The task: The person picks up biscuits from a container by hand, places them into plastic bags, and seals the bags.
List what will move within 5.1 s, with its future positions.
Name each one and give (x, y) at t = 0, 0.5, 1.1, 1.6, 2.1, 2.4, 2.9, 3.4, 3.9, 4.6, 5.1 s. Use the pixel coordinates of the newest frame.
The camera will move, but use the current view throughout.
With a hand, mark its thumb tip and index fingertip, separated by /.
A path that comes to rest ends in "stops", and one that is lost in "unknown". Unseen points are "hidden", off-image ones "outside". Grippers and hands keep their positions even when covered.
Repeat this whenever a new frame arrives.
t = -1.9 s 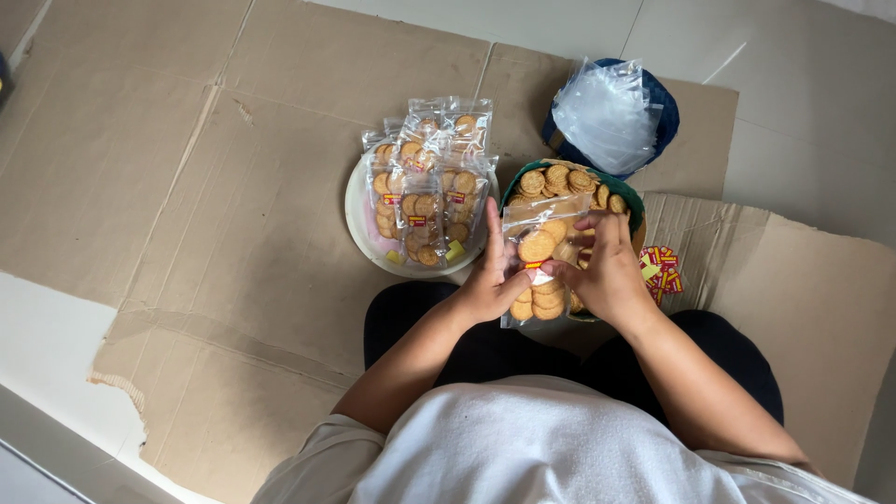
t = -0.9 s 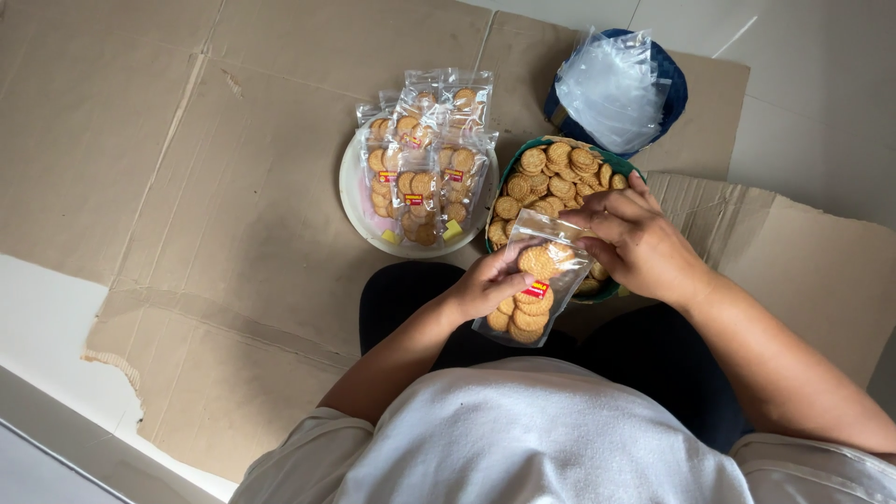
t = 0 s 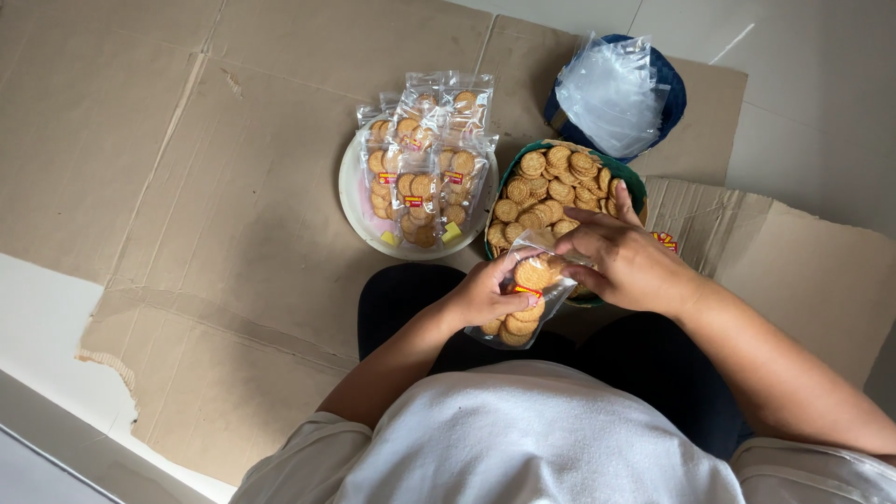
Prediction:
labelled clear bag of biscuits: (525, 291) (523, 300) (519, 304) (525, 299) (531, 301) (527, 300) (532, 287) (534, 275) (540, 229) (547, 229) (549, 226)
left hand: (536, 305)/(543, 257) (530, 316)/(538, 271) (532, 326)/(533, 285) (512, 342)/(530, 290) (524, 308)/(539, 286) (533, 310)/(540, 272) (536, 295)/(538, 261) (540, 279)/(536, 246) (551, 237)/(534, 206) (540, 232)/(541, 198) (536, 231)/(536, 193)
right hand: (567, 268)/(567, 254) (569, 302)/(548, 270) (556, 306)/(532, 280) (553, 290)/(545, 282) (571, 298)/(552, 285) (549, 298)/(534, 274) (551, 261)/(549, 262) (547, 251)/(538, 238) (544, 237)/(555, 207) (549, 236)/(561, 206) (550, 237)/(562, 208)

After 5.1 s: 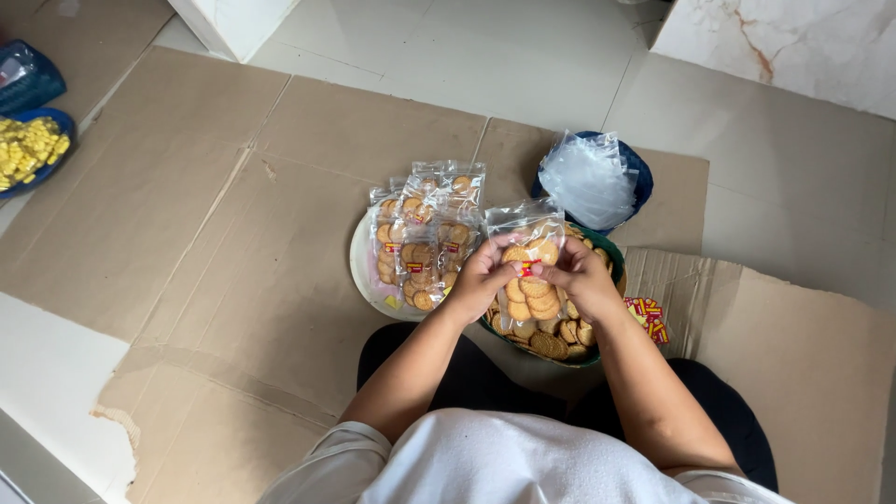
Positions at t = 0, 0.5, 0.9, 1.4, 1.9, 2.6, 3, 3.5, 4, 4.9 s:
labelled clear bag of biscuits: (529, 263) (524, 277) (523, 278) (530, 277) (533, 275) (529, 275) (526, 273) (526, 293) (525, 301) (531, 297)
left hand: (518, 268)/(518, 237) (532, 299)/(515, 242) (527, 285)/(520, 263) (516, 260)/(522, 263) (530, 285)/(529, 254) (534, 290)/(518, 252) (531, 271)/(524, 259) (529, 260)/(528, 254) (504, 254)/(516, 259) (504, 255)/(521, 247)
right hand: (529, 271)/(539, 248) (529, 269)/(539, 265) (524, 280)/(531, 269) (531, 279)/(538, 259) (531, 280)/(541, 255) (524, 276)/(536, 266) (531, 259)/(535, 252) (529, 256)/(535, 257) (554, 257)/(553, 263) (557, 250)/(542, 249)

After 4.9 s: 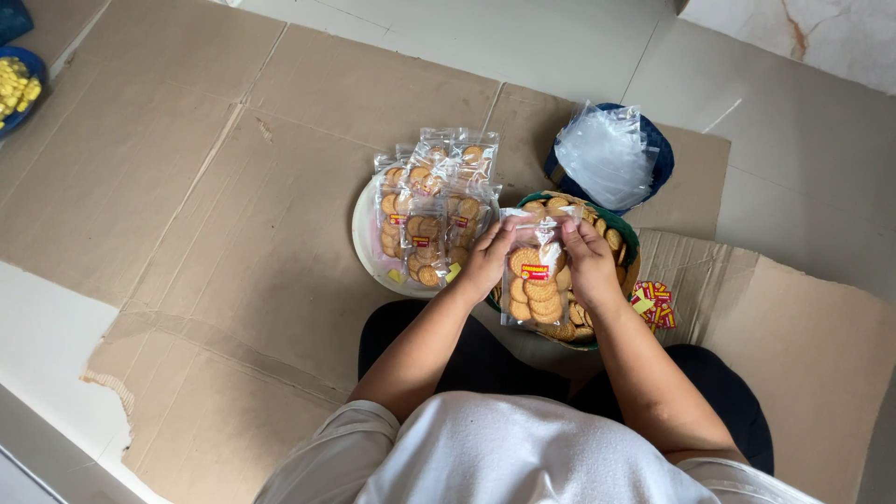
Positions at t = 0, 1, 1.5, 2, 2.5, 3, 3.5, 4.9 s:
labelled clear bag of biscuits: (536, 269) (528, 278) (524, 281) (527, 279) (524, 286) (523, 280) (520, 288) (379, 231)
left hand: (510, 225)/(528, 216) (528, 238)/(528, 233) (520, 233)/(526, 230) (525, 233)/(528, 232) (526, 239)/(528, 240) (518, 235)/(521, 234) (530, 247)/(527, 241) (370, 237)/(366, 223)
right hand: (566, 220)/(550, 218) (539, 239)/(542, 238) (543, 238)/(546, 239) (541, 237)/(544, 239) (533, 243)/(538, 247) (549, 234)/(550, 242) (526, 246)/(536, 250) (627, 315)/(618, 311)

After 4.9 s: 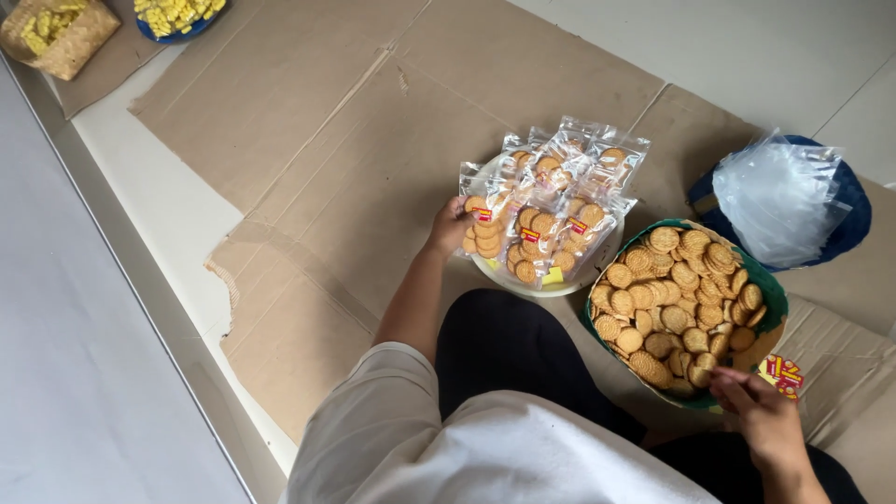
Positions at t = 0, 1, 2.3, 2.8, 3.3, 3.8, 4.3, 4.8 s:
labelled clear bag of biscuits: (484, 214) (511, 230) (496, 219) stops
left hand: (475, 217)/(474, 202) (494, 224)/(491, 196) (532, 338)/(535, 333) (533, 332)/(537, 327) (534, 326)/(535, 322) (534, 329)/(531, 330) (574, 357)/(577, 345) (565, 354)/(581, 348)
right hand: (727, 381)/(717, 373) (719, 398)/(714, 389) (725, 248)/(763, 223) (723, 265)/(735, 265) (708, 254)/(759, 228) (716, 261)/(748, 253) (724, 254)/(734, 243) (707, 258)/(754, 227)

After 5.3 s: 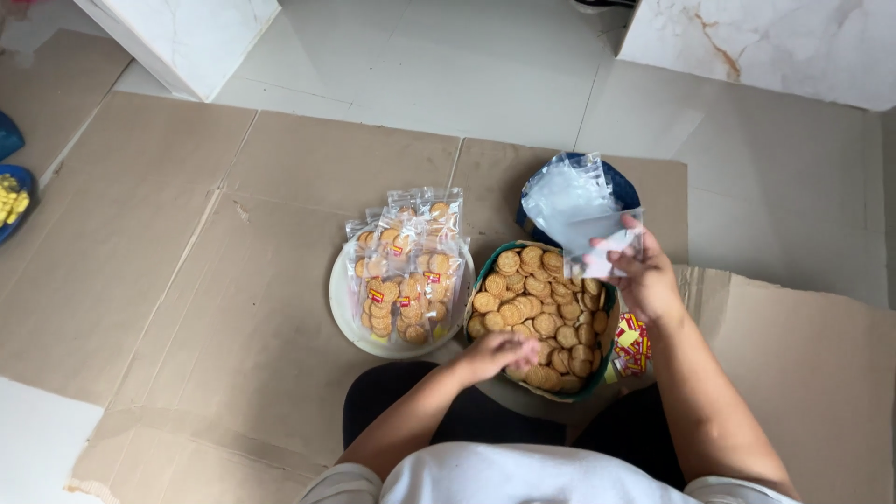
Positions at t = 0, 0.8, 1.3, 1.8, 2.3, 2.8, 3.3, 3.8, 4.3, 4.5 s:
unlabelled clear zip bag: (603, 245) (530, 357) (520, 340) (521, 314) (537, 301) (546, 292) (542, 282) (508, 332) (506, 306) (499, 301)
left hand: (532, 341)/(538, 355) (488, 322)/(566, 303) (492, 292)/(547, 292) (503, 328)/(553, 295) (508, 330)/(543, 301) (526, 317)/(532, 305) (501, 312)/(509, 303) (479, 297)/(537, 301) (463, 279)/(525, 279) (465, 274)/(520, 277)
right hand: (614, 254)/(625, 217) (566, 347)/(597, 292) (530, 317)/(537, 293) (548, 272)/(553, 269) (562, 275)/(568, 275) (568, 270)/(574, 263) (578, 281)/(586, 278) (536, 329)/(537, 321) (513, 283)/(513, 272) (507, 266)/(503, 262)

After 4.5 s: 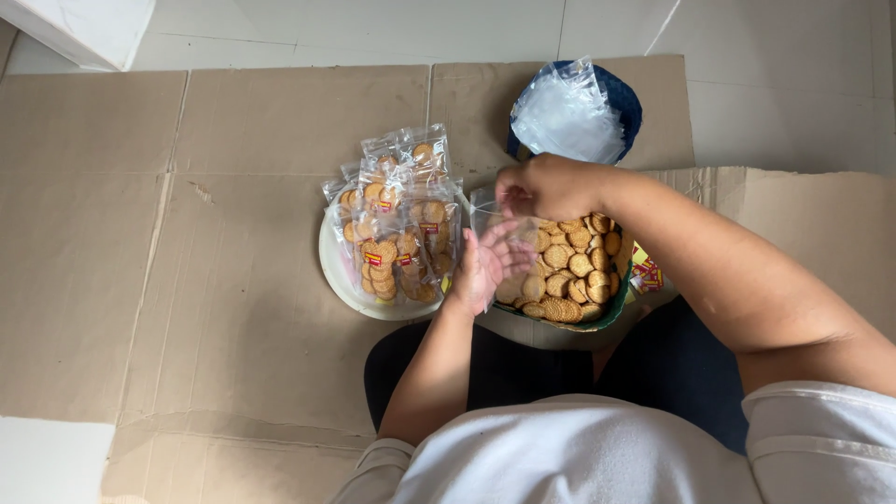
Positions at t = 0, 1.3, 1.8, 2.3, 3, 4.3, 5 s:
unlabelled clear zip bag: (501, 249) (517, 252) (522, 259) (528, 265) (521, 276) (516, 266) (521, 275)
round biscuit: hidden (576, 216) (539, 211) (539, 226) (511, 243) (500, 245) (511, 255)
left hand: (460, 227)/(517, 220) (481, 223)/(527, 236) (487, 228)/(535, 245) (528, 260)/(535, 241) (530, 258)/(524, 249) (514, 253)/(515, 243) (525, 262)/(522, 261)
right hand: (507, 211)/(501, 207) (588, 216)/(579, 203) (547, 215)/(548, 204) (536, 220)/(534, 214) (532, 246)/(527, 240) (573, 211)/(574, 202) (530, 229)/(535, 217)

